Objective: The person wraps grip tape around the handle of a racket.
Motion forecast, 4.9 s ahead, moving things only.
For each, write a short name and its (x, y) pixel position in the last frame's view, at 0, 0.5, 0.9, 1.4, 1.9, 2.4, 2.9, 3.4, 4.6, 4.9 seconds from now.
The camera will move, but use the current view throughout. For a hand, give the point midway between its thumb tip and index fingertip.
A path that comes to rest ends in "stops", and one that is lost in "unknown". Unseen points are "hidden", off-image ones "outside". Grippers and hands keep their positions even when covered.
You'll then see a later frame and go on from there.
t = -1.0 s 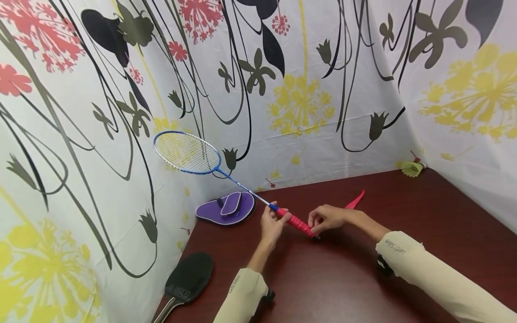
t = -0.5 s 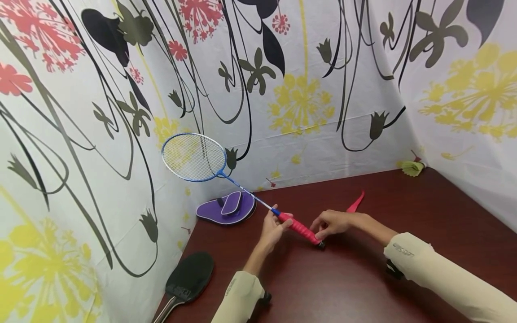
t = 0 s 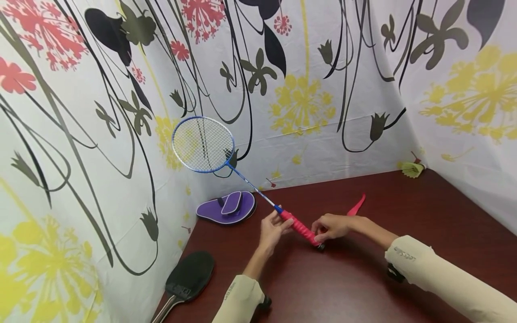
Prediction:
red grip tape: (302, 230) (300, 233) (300, 236) (298, 236) (295, 237) (293, 239) (295, 242) (292, 241) (294, 232) (296, 233)
right hand: (319, 240) (317, 244) (317, 243) (313, 246) (311, 249) (308, 253) (315, 253) (310, 252) (312, 243) (314, 242)

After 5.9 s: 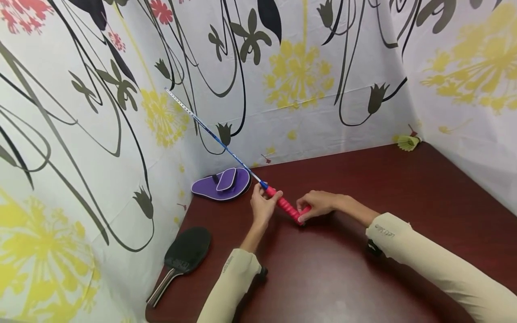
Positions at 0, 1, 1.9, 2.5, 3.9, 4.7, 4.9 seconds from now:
right hand: (306, 218) (307, 221) (308, 223) (308, 226) stops

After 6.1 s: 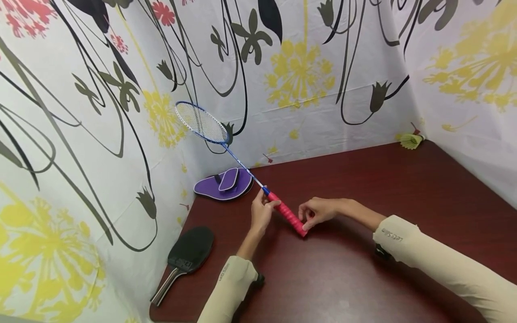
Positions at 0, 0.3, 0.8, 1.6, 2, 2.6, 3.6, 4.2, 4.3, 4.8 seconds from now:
right hand: (307, 226) (306, 231) (305, 231) (309, 228) (309, 224) (305, 228) (304, 233) stops

